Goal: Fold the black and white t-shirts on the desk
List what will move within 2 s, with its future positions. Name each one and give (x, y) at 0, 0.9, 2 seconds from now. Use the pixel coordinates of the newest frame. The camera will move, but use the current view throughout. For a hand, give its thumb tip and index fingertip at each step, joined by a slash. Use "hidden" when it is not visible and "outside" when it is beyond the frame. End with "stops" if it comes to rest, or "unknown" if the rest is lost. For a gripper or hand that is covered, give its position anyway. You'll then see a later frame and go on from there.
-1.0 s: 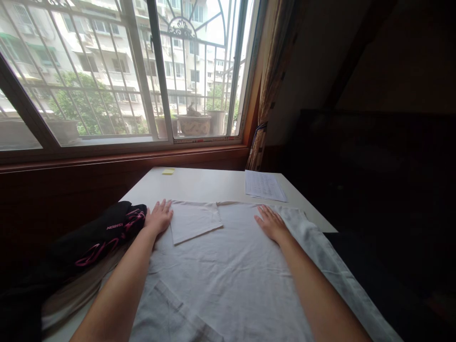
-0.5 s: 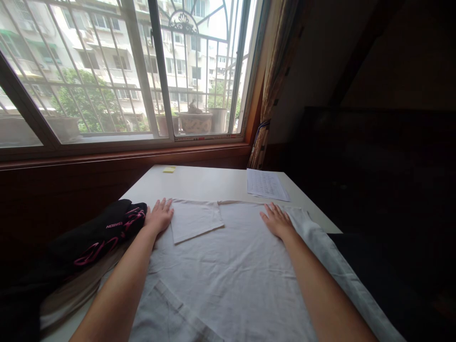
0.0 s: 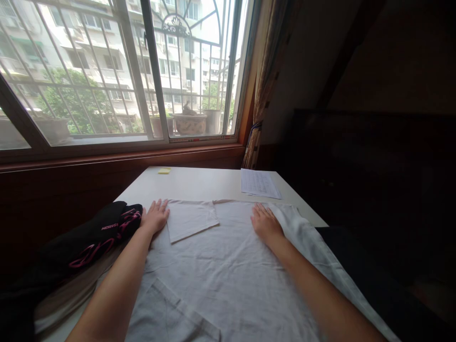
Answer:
right hand: (252, 219)/(252, 209) (232, 275)/(228, 250) (260, 325)/(247, 288)

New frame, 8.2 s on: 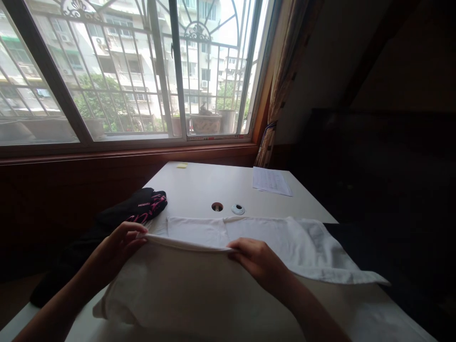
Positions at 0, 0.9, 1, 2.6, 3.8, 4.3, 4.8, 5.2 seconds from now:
white t-shirt: (228, 271) (228, 262) (229, 263) (238, 262) (241, 261) (244, 282) (242, 291) (241, 292)
left hand: (148, 235)/(149, 228) (172, 215)/(173, 214) (172, 214)/(172, 213) (208, 225)/(209, 223) (203, 221)/(200, 219) (192, 236)/(186, 234) (191, 245)/(192, 239) (223, 248)/(223, 245)
right hand: (232, 255)/(227, 254) (225, 224)/(222, 222) (223, 221)/(221, 220) (342, 242)/(350, 248) (334, 242)/(338, 233) (369, 293)/(373, 294) (379, 294)/(380, 295) (316, 246)/(313, 244)

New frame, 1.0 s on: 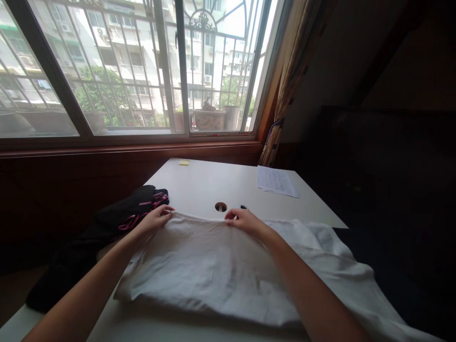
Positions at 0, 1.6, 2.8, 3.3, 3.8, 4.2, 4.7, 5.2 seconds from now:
white t-shirt: (234, 268) (244, 267) (246, 265) (249, 288) (246, 299) stops
left hand: (175, 215)/(174, 213) (212, 226)/(213, 224) (206, 222)/(203, 220) (194, 238)/(189, 235) (194, 248)/(195, 241) (227, 252)/(227, 249) (226, 245)/(223, 246) (225, 245)/(221, 246)
right hand: (228, 224)/(225, 222) (357, 250)/(365, 257) (345, 249)/(349, 239) (385, 305)/(387, 306) (398, 309)/(397, 309) (326, 253)/(322, 250) (341, 248)/(340, 251) (335, 246)/(336, 248)

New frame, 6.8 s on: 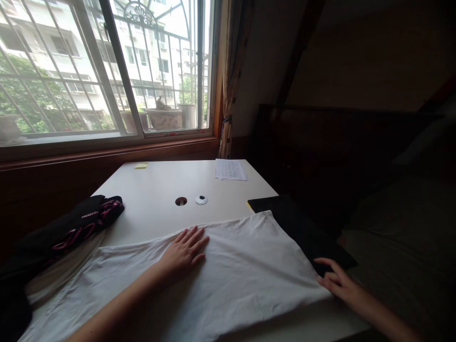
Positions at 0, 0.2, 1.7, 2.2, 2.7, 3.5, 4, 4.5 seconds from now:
left hand: (204, 257)/(209, 237) (205, 253)/(209, 237) (163, 236)/(168, 227) (185, 234)/(184, 233) (181, 230)/(182, 230) (180, 229)/(179, 230) (147, 230)/(147, 232) (100, 258)/(106, 249)
right hand: (318, 276)/(314, 263) (316, 262)/(313, 250) (260, 223)/(262, 212) (209, 231)/(207, 224) (206, 224)/(206, 224) (223, 212)/(228, 217) (226, 211)/(232, 216) (227, 210)/(232, 215)

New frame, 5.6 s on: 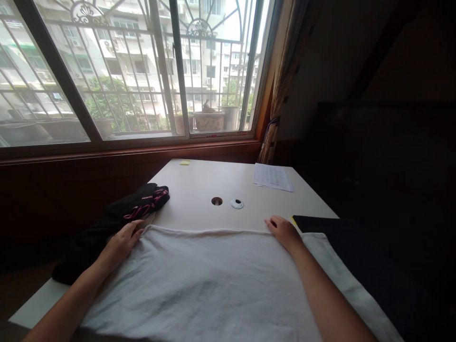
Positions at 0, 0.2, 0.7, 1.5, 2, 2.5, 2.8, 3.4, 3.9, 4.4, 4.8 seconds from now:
white t-shirt: (230, 284) (229, 284) (230, 283) (230, 282) (230, 277) (229, 273) stops
left hand: (142, 231)/(143, 223) (127, 247)/(126, 234) unknown

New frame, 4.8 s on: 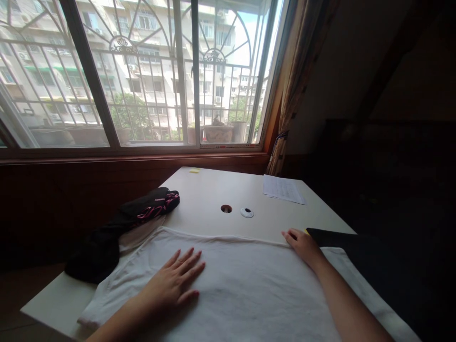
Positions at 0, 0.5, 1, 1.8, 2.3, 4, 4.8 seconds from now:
white t-shirt: (237, 288) (232, 294) (232, 299) (232, 299) (232, 299) (230, 295) (230, 300)
left hand: (195, 293)/(206, 265) (167, 265)/(172, 243) (167, 263)/(172, 243) (166, 265)/(171, 244) (217, 309)/(225, 280) (160, 273)/(163, 251) (159, 273)/(163, 252)
right hand: (283, 233)/(290, 243) (284, 234)/(286, 240) (208, 299)/(208, 266) (302, 316)/(294, 287) (306, 315)/(296, 288) outside outside

